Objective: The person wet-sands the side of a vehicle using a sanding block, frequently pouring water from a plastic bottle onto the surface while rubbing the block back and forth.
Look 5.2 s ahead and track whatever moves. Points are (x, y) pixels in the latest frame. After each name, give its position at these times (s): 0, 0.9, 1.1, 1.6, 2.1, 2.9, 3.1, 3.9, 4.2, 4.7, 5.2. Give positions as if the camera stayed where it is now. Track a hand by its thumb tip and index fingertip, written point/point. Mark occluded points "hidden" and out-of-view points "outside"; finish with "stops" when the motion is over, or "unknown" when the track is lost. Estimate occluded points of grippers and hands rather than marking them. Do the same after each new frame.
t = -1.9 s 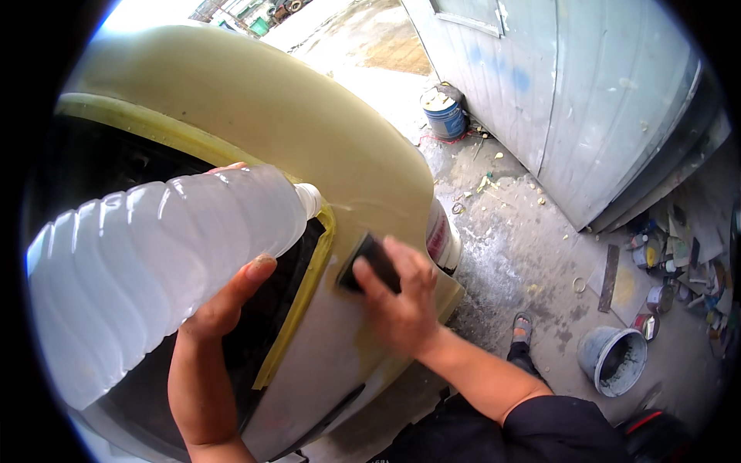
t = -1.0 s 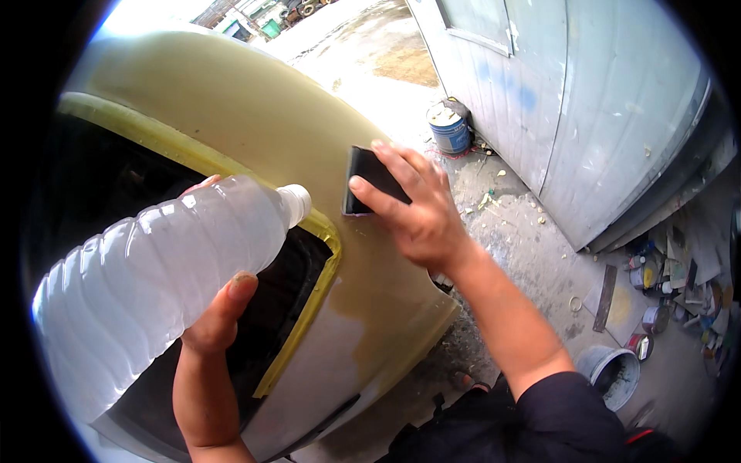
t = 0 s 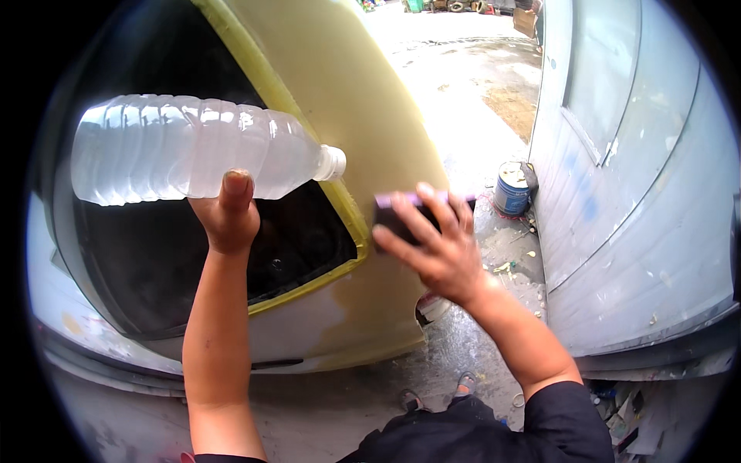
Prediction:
clear plastic water bottle: (203, 150) (191, 151) (185, 152) (203, 153) (230, 158) (248, 153) (235, 157) (220, 160) (233, 147) (208, 163) (180, 124)
black sanding block with purple sandpaper: (423, 220) (416, 203) (401, 165) (403, 164) (405, 182) (426, 221) (385, 162) (404, 177) (430, 230) (403, 166) (403, 167)
left hand: (231, 181)/(220, 113) (248, 174)/(231, 115) (246, 169)/(232, 122) (243, 158)/(234, 115) (235, 177)/(203, 113) (209, 176)/(193, 121) (211, 165)/(192, 119) (218, 163)/(190, 118) (214, 163)/(194, 124) (207, 172)/(203, 118) (180, 112)/(174, 75)
right hand: (408, 249)/(380, 235) (404, 234)/(376, 225) (397, 211)/(364, 203) (400, 198)/(364, 192) (399, 220)/(369, 215) (404, 256)/(383, 250) (387, 200)/(357, 192) (397, 221)/(368, 214) (405, 264)/(389, 259) (392, 208)/(359, 203) (385, 206)/(358, 202)

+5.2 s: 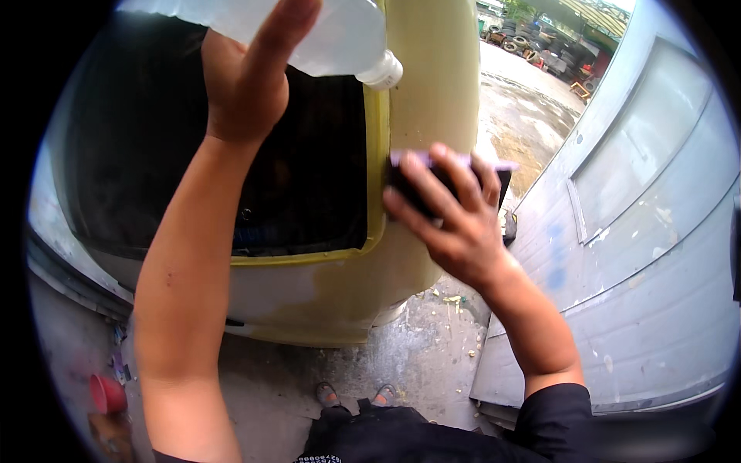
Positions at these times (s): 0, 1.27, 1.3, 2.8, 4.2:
clear plastic water bottle: (272, 25) (257, 19) (251, 19) (222, 13) (198, 32)
black sanding block with purple sandpaper: (448, 185) (459, 129) (457, 138) (459, 131) (462, 3)
left hand: (290, 11)/outside (268, 7)/outside (266, 7)/outside (255, 15)/outside (242, 12)/outside
right hand: (413, 213)/(392, 198) (418, 168)/(400, 145) (414, 183)/(397, 161) (416, 155)/(397, 135) (423, 37)/(390, 19)

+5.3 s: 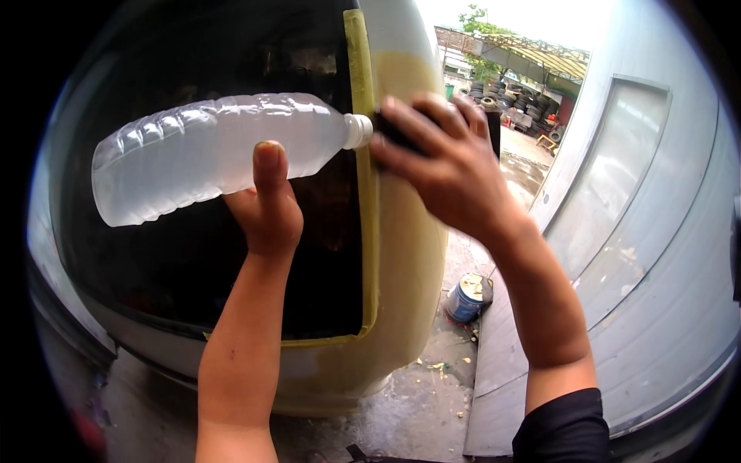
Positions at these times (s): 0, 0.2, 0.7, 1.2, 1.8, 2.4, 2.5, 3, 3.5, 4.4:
clear plastic water bottle: (226, 148) (236, 148) (236, 143) (246, 138) (243, 122) (305, 156) (308, 163) (322, 175) (302, 141) (298, 140)
black sanding block with purple sandpaper: (437, 137) (439, 76) (435, 75) (438, 233) (426, 300) (438, 244) (430, 272) (423, 330) (415, 334) (414, 325)
left hand: (268, 149)/(254, 110) (271, 147)/(262, 110) (267, 143)/(257, 105) (282, 140)/(278, 108) (237, 135)/(236, 100) (315, 165)/(308, 106) (319, 168)/(317, 106) (327, 184)/(324, 112) (305, 154)/(310, 103) (306, 165)/(310, 109)
right hand: (403, 157)/(382, 142) (401, 106)/(381, 86) (402, 106)/(378, 85) (408, 256)/(390, 242) (400, 315)/(389, 302) (409, 275)/(394, 258) (404, 299)/(389, 284) (399, 333)/(387, 324) (397, 332)/(396, 320) (399, 322)/(399, 305)

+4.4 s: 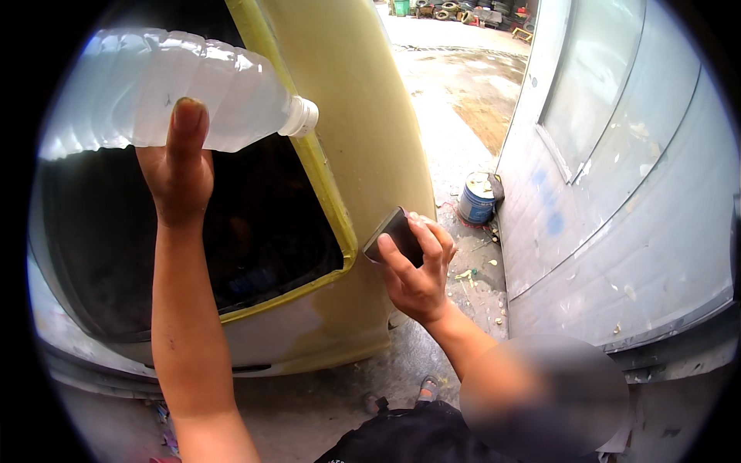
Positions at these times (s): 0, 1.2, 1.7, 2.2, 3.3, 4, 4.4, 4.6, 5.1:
clear plastic water bottle: (174, 95) (243, 35) outside outside (489, 12) (523, 103) (503, 179) (511, 211) (520, 248)
black sanding block with purple sandpaper: (399, 241) (476, 198) (514, 104) outside (485, 72) (516, 175) (489, 252) (488, 279) (484, 308)
left hand: (180, 113)/(184, 60) (332, 92)/(301, 45) (428, 77)/(358, 16) (399, 101)/(324, 56) (405, 247)/(377, 224) (414, 246)/(405, 199) (316, 322)/(321, 295) (310, 328)/(314, 299) (336, 312)/(345, 276)
right hand: (383, 243)/(372, 223) (491, 208)/(446, 126) (589, 158)/(434, 25) outside (505, 124)/(463, 3) (516, 247)/(509, 100) (452, 320)/(509, 182) (445, 340)/(520, 207) (432, 364)/(523, 244)

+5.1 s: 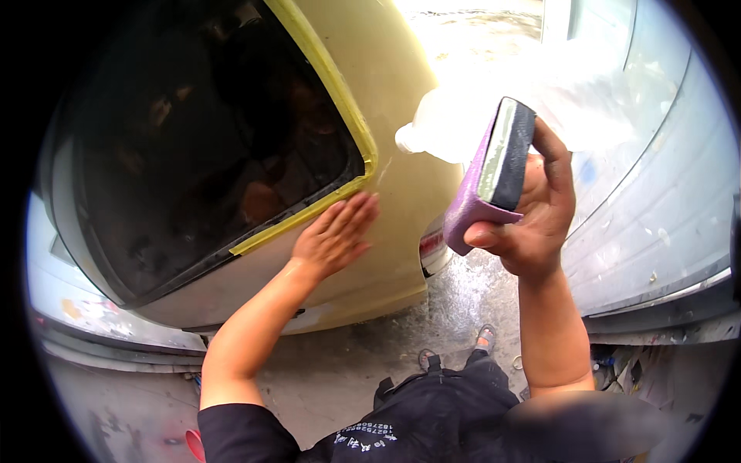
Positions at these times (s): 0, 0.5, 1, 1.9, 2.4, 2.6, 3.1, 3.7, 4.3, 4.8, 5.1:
clear plastic water bottle: (515, 106) (554, 113) (621, 117) (618, 78) (587, 87) (574, 85) (530, 66) (149, 5) hidden hidden hidden
black sanding block with purple sandpaper: (493, 171) (527, 168) (586, 156) (589, 120) (564, 128) (560, 139) (525, 146) (420, 36) outside outside outside
left hand: (366, 242)/(373, 203) (387, 235)/(396, 195) (436, 110)/(426, 65) outside (443, 175)/(440, 137) (445, 212)/(452, 179) (443, 175)/(428, 106) outside unknown
right hand: (447, 242)/(520, 108) (489, 222)/(542, 117) (561, 210)/(595, 113) (559, 187)/(596, 81) (550, 186)/(566, 99) (552, 185)/(562, 104) (519, 206)/(513, 103) (400, 62)/(421, 2) outside outside outside

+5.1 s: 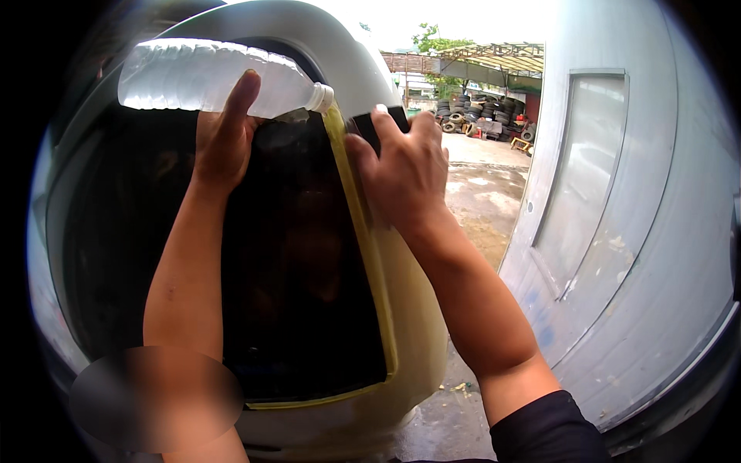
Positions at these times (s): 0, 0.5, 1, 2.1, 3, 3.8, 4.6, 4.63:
clear plastic water bottle: (222, 81) (223, 82) (229, 77) (239, 81) (243, 86) (250, 89) (268, 89) (263, 90)
black sanding block with purple sandpaper: (384, 150) (390, 192) (396, 145) (407, 167) (407, 150) (409, 165) (412, 171) (412, 191)
left hand: (250, 75)/(256, 61) (257, 81)/(268, 74) (260, 84)/(272, 83) (264, 89)/(268, 73) (263, 89)/(269, 72) (273, 96)/(277, 82) (293, 91)/(283, 74) (287, 91)/(276, 75)
right hand: (358, 149)/(385, 122) (361, 176)/(387, 143) (365, 137)/(391, 116) (381, 162)/(403, 139) (382, 153)/(404, 127) (390, 160)/(407, 135) (404, 162)/(411, 140) (401, 184)/(409, 157)

